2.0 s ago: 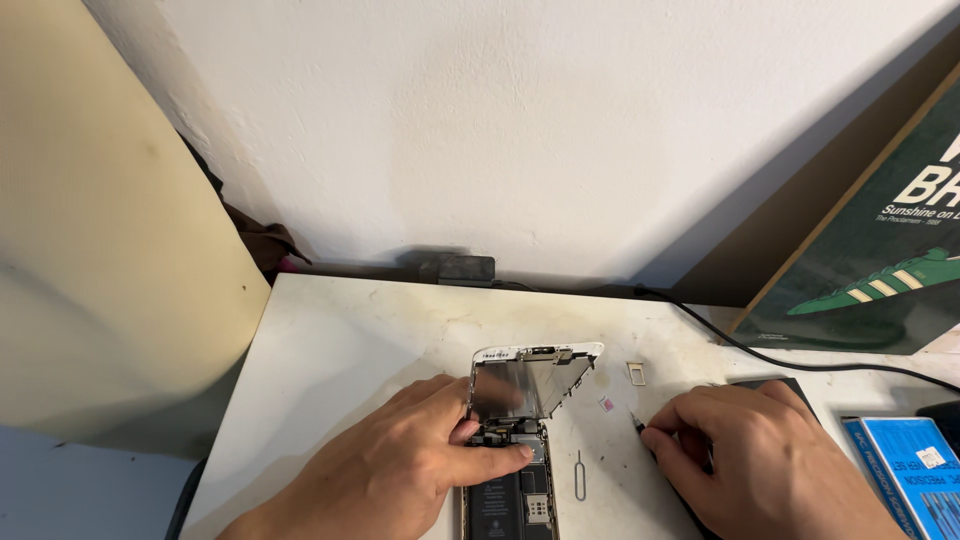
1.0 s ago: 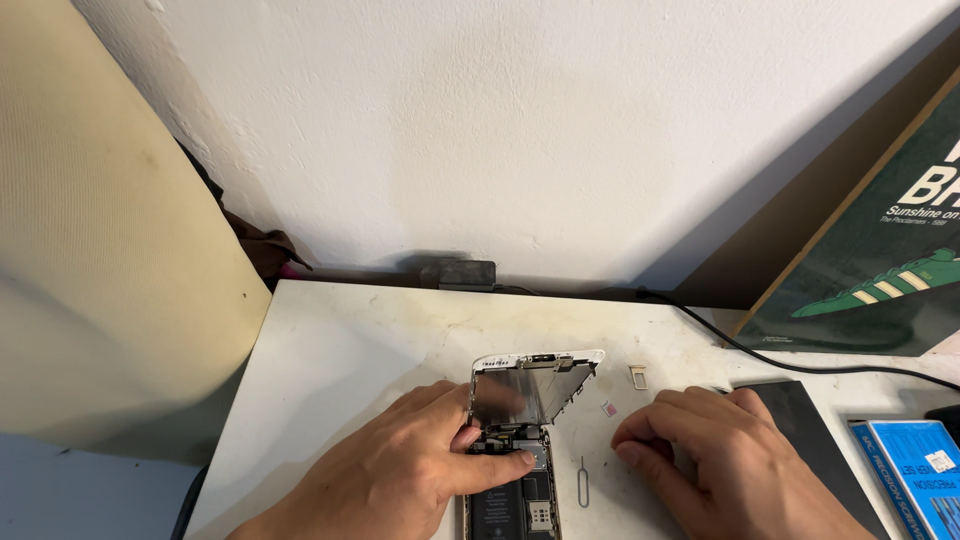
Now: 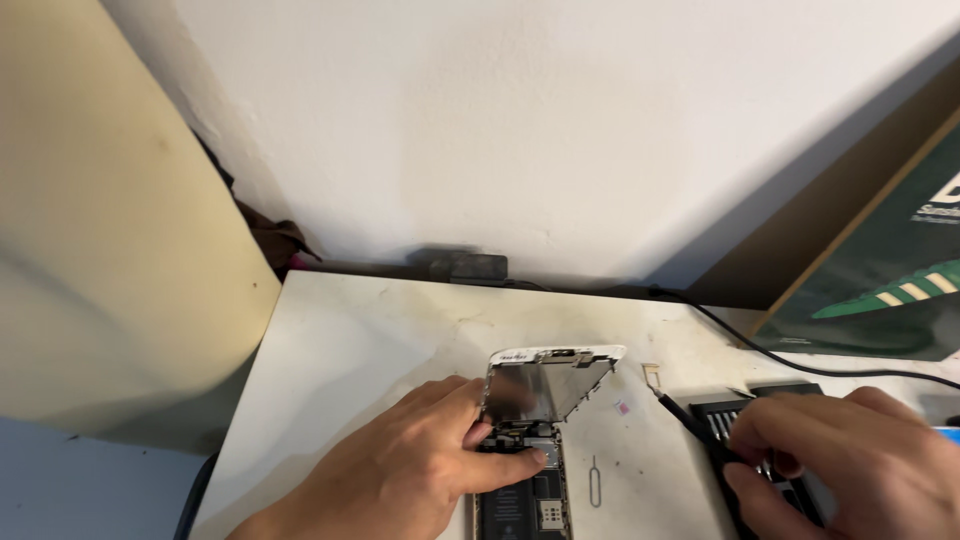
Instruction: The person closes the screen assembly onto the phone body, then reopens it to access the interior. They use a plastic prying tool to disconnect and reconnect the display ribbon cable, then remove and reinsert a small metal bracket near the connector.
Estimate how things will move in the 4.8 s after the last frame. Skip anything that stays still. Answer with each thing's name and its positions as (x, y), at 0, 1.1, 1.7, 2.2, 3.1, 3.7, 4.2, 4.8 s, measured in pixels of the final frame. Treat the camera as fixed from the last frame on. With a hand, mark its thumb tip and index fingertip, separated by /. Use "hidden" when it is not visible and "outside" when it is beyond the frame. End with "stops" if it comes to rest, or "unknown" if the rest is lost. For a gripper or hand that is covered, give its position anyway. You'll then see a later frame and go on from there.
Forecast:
white-framed phone screen assembly: (543, 384) (560, 375) (560, 374) (552, 373) (553, 364) (553, 373) (549, 373) (559, 376)
black prying tool: (702, 436) (595, 416) (592, 423) (550, 429) (558, 427) (564, 425) (560, 430) (554, 435)
left hand: (486, 465)/(541, 464) (491, 466)/(545, 466) (498, 465)/(550, 471) (503, 475)/(552, 474) (508, 476)/(553, 470) (506, 478)/(553, 474) (498, 479)/(552, 475) (496, 477)/(549, 473)
right hand: (728, 473)/(732, 455) (622, 433)/(614, 393) (628, 439)/(600, 394) (572, 429)/(573, 399) (557, 447)/(551, 390) (600, 452)/(572, 417) (585, 457)/(598, 428) (592, 458)/(575, 424)

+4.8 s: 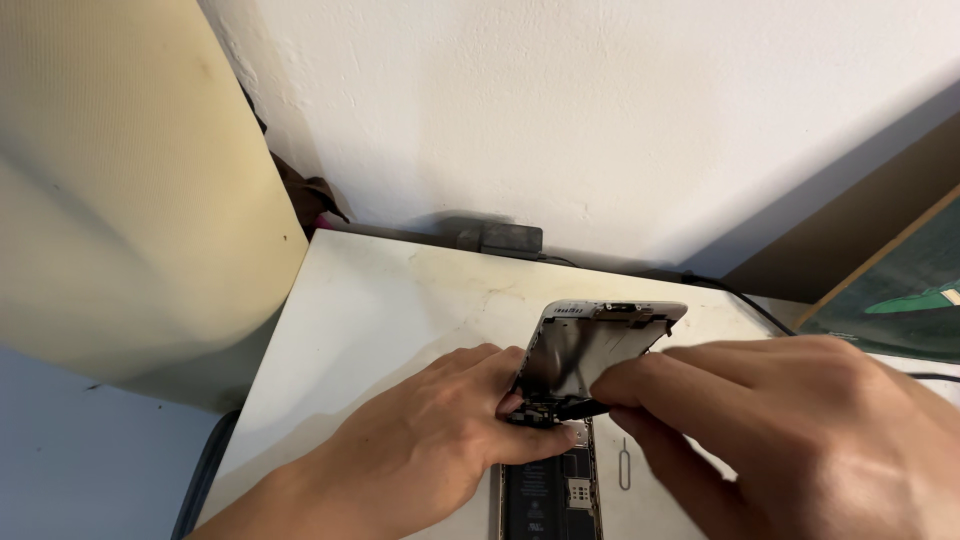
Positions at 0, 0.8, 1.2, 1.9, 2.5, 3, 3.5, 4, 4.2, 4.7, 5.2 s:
black prying tool: (585, 408) (590, 405) (592, 404) (588, 402) (583, 399) (604, 402) (623, 405) (609, 391) (604, 396) (619, 399) (653, 408)
right hand: (625, 433)/(609, 398) (609, 455)/(609, 384) (646, 423)/(627, 393) (607, 440)/(617, 404) (627, 419)/(610, 384) (597, 450)/(616, 396) (629, 435)/(644, 418) (613, 424)/(596, 386) (639, 422)/(620, 389) (651, 417)/(642, 380) (684, 410)/(676, 384)

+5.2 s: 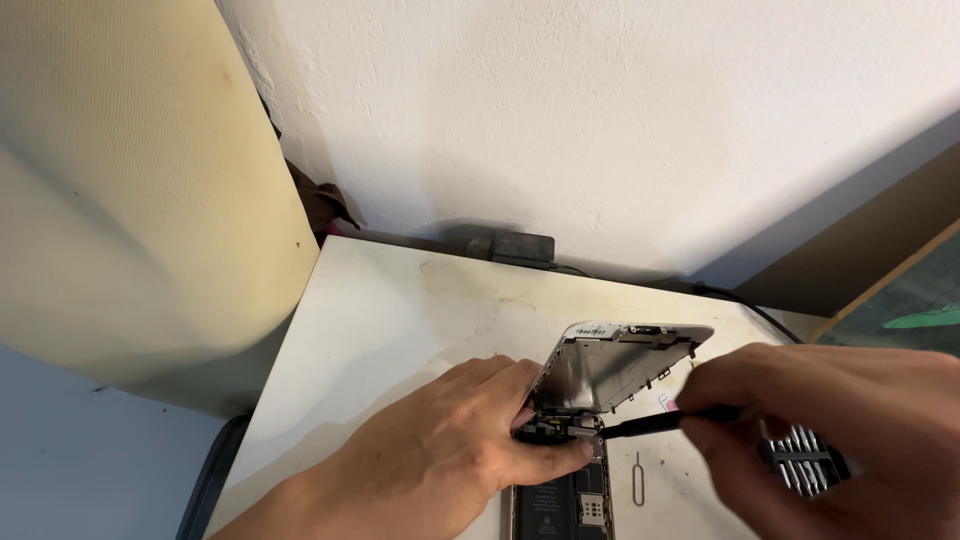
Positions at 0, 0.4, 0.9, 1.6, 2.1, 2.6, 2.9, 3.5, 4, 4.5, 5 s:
white-framed phone screen assembly: (615, 368) (614, 369) (606, 377) (615, 377) (604, 364) (603, 365) (605, 380) (605, 382) (598, 382) (600, 390) (598, 486)
black prying tool: (667, 422) (707, 429) hidden hidden hidden hidden hidden hidden hidden hidden hidden
left hand: (525, 455)/(582, 460) (526, 452)/(581, 461) (545, 477)/(580, 464) (532, 452)/(574, 462) (531, 456)/(571, 440) (541, 465)/(571, 454) (539, 457)/(572, 465) (550, 470)/(567, 446) (549, 489)/(563, 470) (547, 483)/(569, 466) (519, 489)/(509, 490)
right hand: (699, 424)/(691, 399) (750, 420)/(752, 407) (682, 495)/(625, 450) (656, 507)/(610, 451) (644, 494)/(594, 444) (617, 499)/(591, 448) (611, 504)/(591, 447) (608, 504)/(586, 449) (607, 507)/(590, 454) (632, 487)/(579, 447) (633, 507)/(616, 454)

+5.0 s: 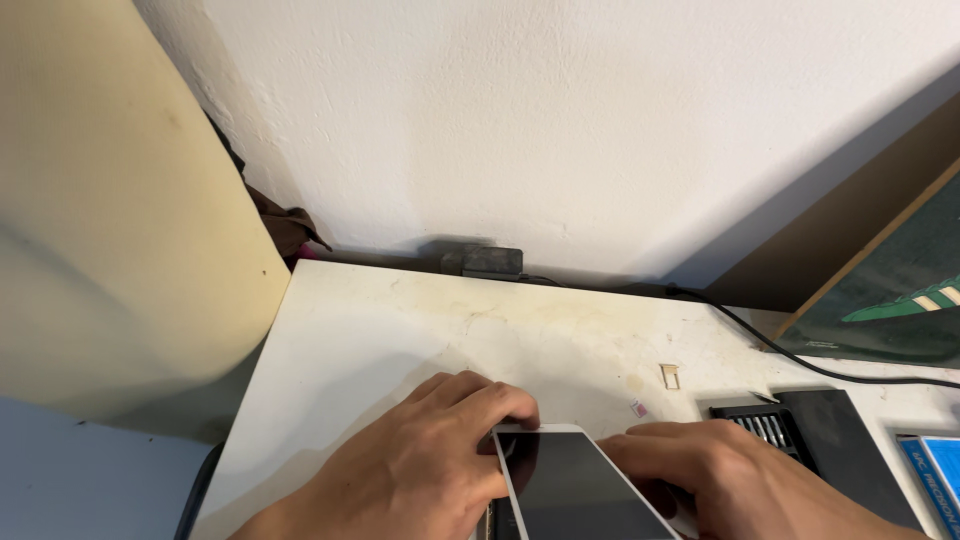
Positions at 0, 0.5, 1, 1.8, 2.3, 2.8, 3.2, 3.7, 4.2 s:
white-framed phone screen assembly: (573, 488) (588, 446) (570, 423) (565, 397) (591, 391) (593, 383) (584, 385) (583, 383) (579, 377)
black prying tool: hidden hidden (676, 495) (668, 484) (662, 475) (748, 405) (654, 429) (605, 429) (599, 424)
left hand: (496, 496)/(486, 497) (493, 467)/(527, 460) (500, 463)/(538, 473) (497, 464)/(542, 476) (511, 493)/(557, 475) (506, 496)/(556, 482) (515, 490)/(553, 478) (526, 488)/(558, 479) (528, 491)/(557, 481)
right hand: (612, 507)/(596, 455) (630, 510)/(592, 481) (624, 514)/(568, 468) (628, 507)/(565, 475) (610, 452)/(573, 441) (685, 397)/(672, 356) (672, 434)/(660, 411) (645, 445)/(633, 392) (635, 420)/(634, 391)

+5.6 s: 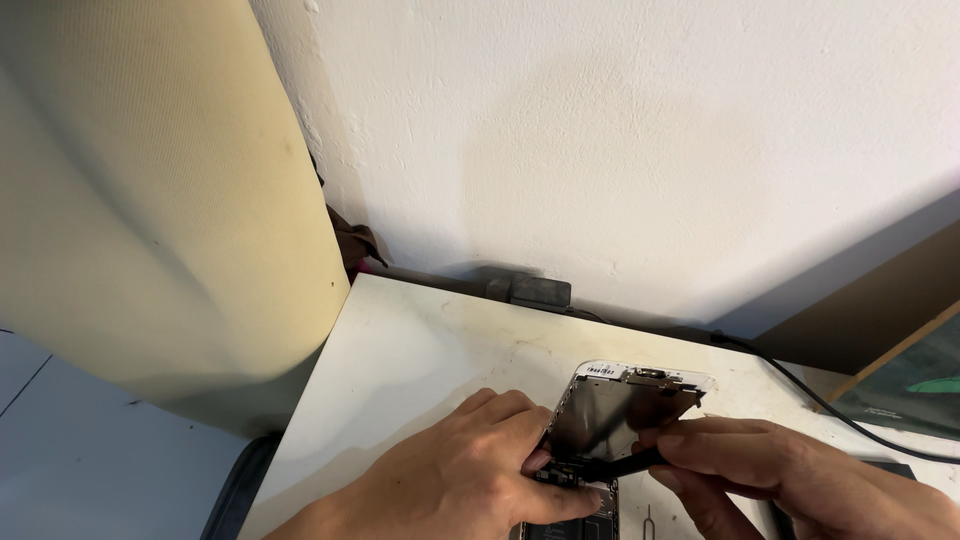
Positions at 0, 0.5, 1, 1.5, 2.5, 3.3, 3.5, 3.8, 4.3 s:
black prying tool: (638, 461) (634, 457) (625, 460) (632, 451) hidden (685, 485) (656, 472) (656, 472) hidden
right hand: (682, 465)/(675, 435) (678, 456)/(673, 428) (665, 469)/(659, 438) (634, 470)/(651, 424) (650, 481)/(699, 498) (616, 486)/(628, 478) (636, 487)/(615, 467) (641, 487)/(671, 481) (640, 486)/(632, 450)

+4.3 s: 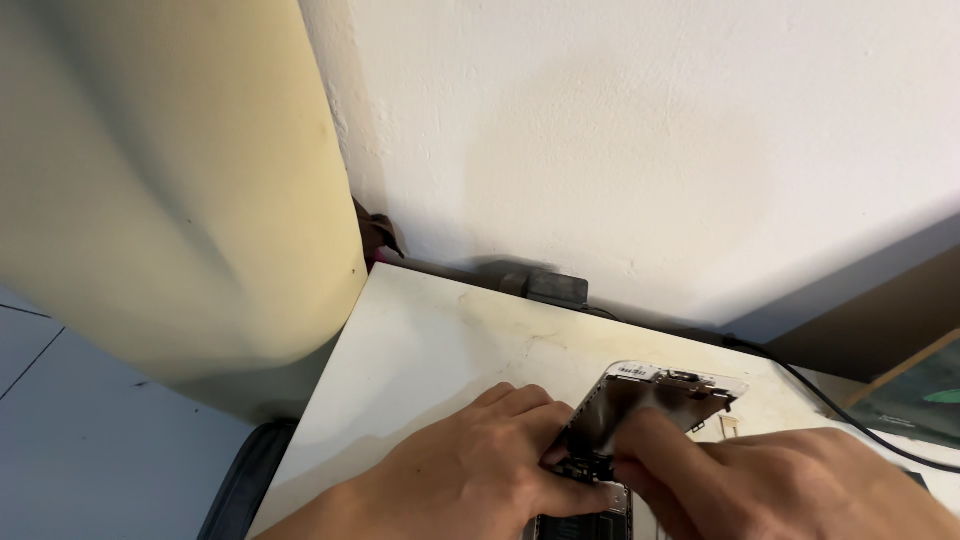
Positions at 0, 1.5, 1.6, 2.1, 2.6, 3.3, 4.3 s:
white-framed phone screen assembly: (643, 405) (633, 419) (633, 422) (635, 410) (633, 408) (607, 394) (606, 392)
left hand: (574, 526)/(609, 506) (578, 510)/(608, 498) (579, 511)/(606, 497) (571, 518)/(609, 493) (567, 516)/(611, 496) (544, 490)/(609, 509) (536, 480)/(615, 519)
right hand: (652, 489)/(642, 452) (653, 492)/(626, 452) (656, 491)/(635, 458) (653, 493)/(648, 462) (655, 483)/(645, 450) (638, 491)/(635, 466) (628, 487)/(667, 468)

